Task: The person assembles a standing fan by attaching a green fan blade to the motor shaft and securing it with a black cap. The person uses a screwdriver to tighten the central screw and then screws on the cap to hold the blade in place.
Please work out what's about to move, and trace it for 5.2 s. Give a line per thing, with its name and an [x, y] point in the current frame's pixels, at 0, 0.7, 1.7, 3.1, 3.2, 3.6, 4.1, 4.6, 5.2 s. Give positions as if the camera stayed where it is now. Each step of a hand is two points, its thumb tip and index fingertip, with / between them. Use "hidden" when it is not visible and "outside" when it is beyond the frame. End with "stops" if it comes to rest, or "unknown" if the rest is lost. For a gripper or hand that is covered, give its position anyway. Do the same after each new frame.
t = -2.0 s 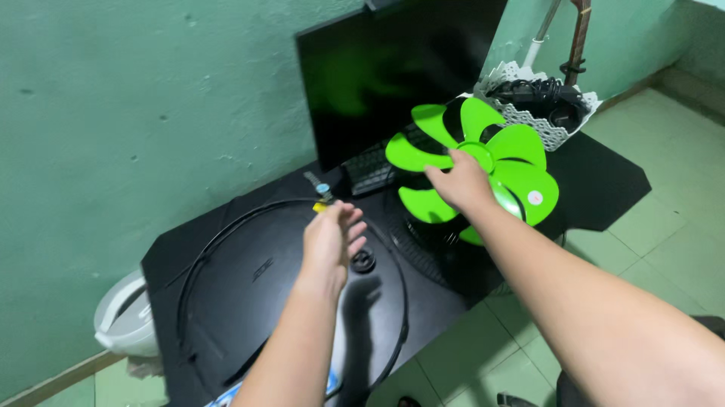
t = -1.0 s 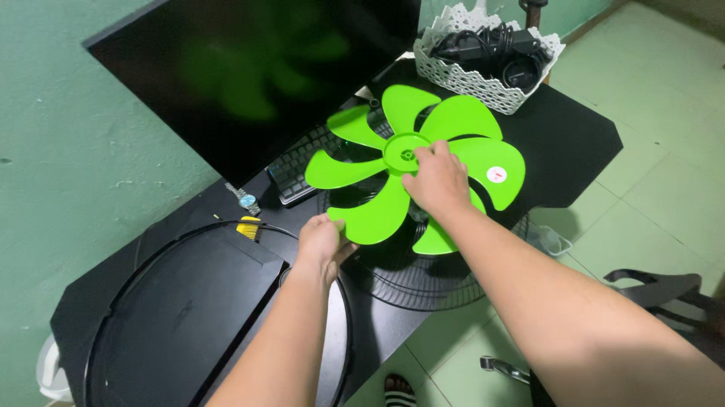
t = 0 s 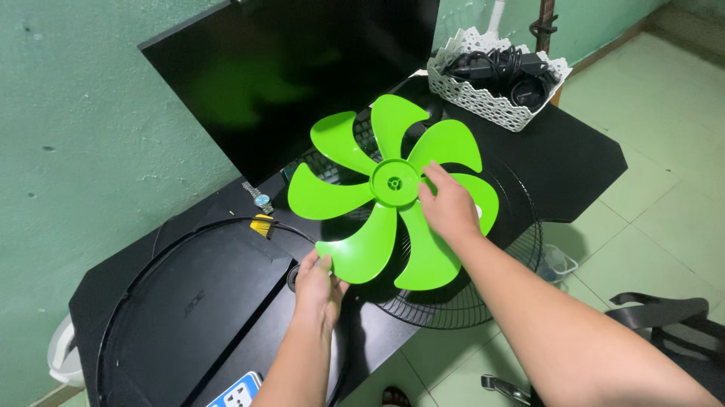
green fan blade: [394, 183] [326, 236] outside outside outside outside outside outside outside
left hand: [327, 255]/[326, 246] [265, 330]/[265, 319] outside outside outside outside outside outside outside
right hand: [421, 187]/[426, 168] [380, 188]/[388, 171] outside outside outside outside outside outside outside

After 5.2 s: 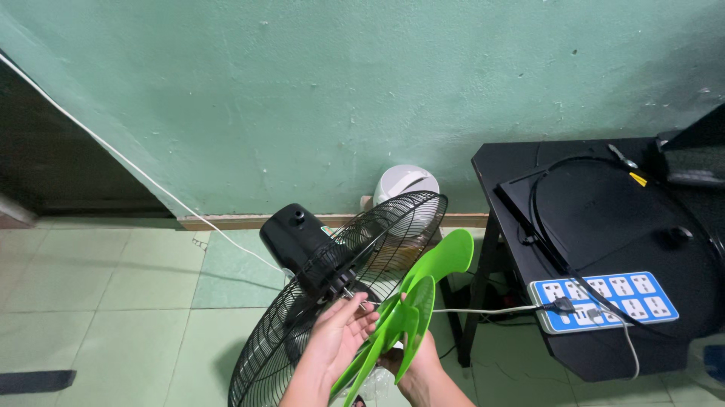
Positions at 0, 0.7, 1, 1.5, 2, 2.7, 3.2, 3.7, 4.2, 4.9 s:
green fan blade: [401, 317] [399, 316] [400, 316] [400, 314] [399, 313] [403, 307] [403, 299] stops
left hand: [355, 299]/[361, 302] [349, 301]/[361, 293] [347, 306]/[357, 289] [343, 308]/[352, 292] [339, 302]/[349, 297] [344, 297]/[356, 292] [346, 291]/[358, 282] [324, 293]/[333, 290] [316, 305]/[326, 298] [334, 298]/[341, 290]
right hand: [409, 299]/[391, 310] [406, 298]/[390, 309] [405, 296]/[387, 307] [406, 296]/[390, 307] [406, 294]/[395, 306] [418, 276]/[402, 292] [417, 267]/[400, 284] [420, 262]/[401, 281] stops

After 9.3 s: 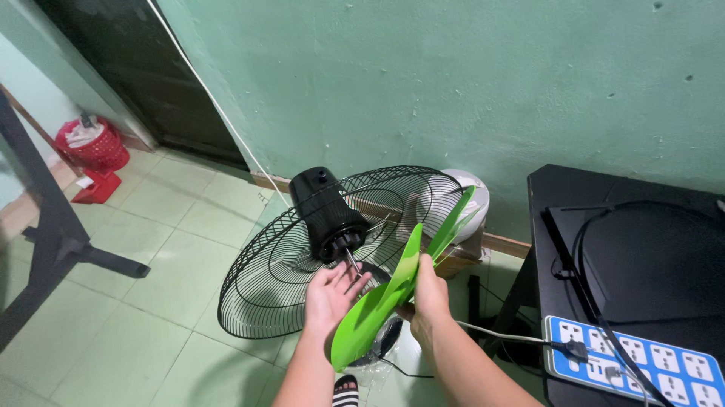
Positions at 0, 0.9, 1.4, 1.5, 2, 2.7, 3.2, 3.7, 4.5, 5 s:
green fan blade: [401, 283] [402, 284] [406, 284] [405, 283] [405, 283] [406, 281] [403, 284] [439, 324] [429, 292] [423, 274]
left hand: [334, 268]/[349, 263] [324, 265]/[347, 257] [319, 266]/[339, 261] [323, 265]/[343, 261] [323, 267]/[344, 258] [327, 267]/[343, 258] [323, 268]/[342, 259] [351, 258]/[359, 258] stops
right hand: [424, 256]/[402, 269] [425, 256]/[405, 270] [427, 255]/[406, 270] [426, 255]/[406, 269] [425, 256]/[406, 270] [427, 255]/[407, 269] [425, 256]/[406, 272] [437, 322]/[461, 323] [438, 277]/[460, 276] [432, 251]/[461, 254]

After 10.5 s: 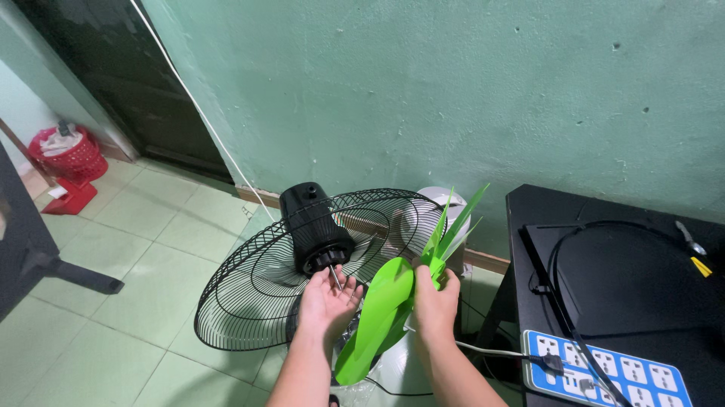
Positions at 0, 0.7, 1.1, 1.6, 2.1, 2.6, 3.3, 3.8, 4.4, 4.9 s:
green fan blade: [410, 284] [411, 283] [411, 284] [408, 287] [409, 286] [408, 287] [421, 292] [412, 291] [421, 298] [463, 322]
left hand: [327, 269]/[337, 269] [325, 272]/[338, 271] [325, 271]/[341, 269] [317, 274]/[332, 271] [325, 272]/[341, 271] [331, 268]/[341, 267] [348, 266]/[341, 279] [344, 281]/[350, 286] [347, 279]/[354, 288] [387, 310]/[387, 319]
right hand: [419, 264]/[441, 268] [421, 268]/[441, 269] [421, 269]/[443, 270] [418, 270]/[442, 272] [419, 269]/[441, 270] [418, 269]/[443, 270] [433, 279]/[455, 281] [423, 277]/[449, 278] [432, 288]/[452, 287] [468, 311]/[464, 309]

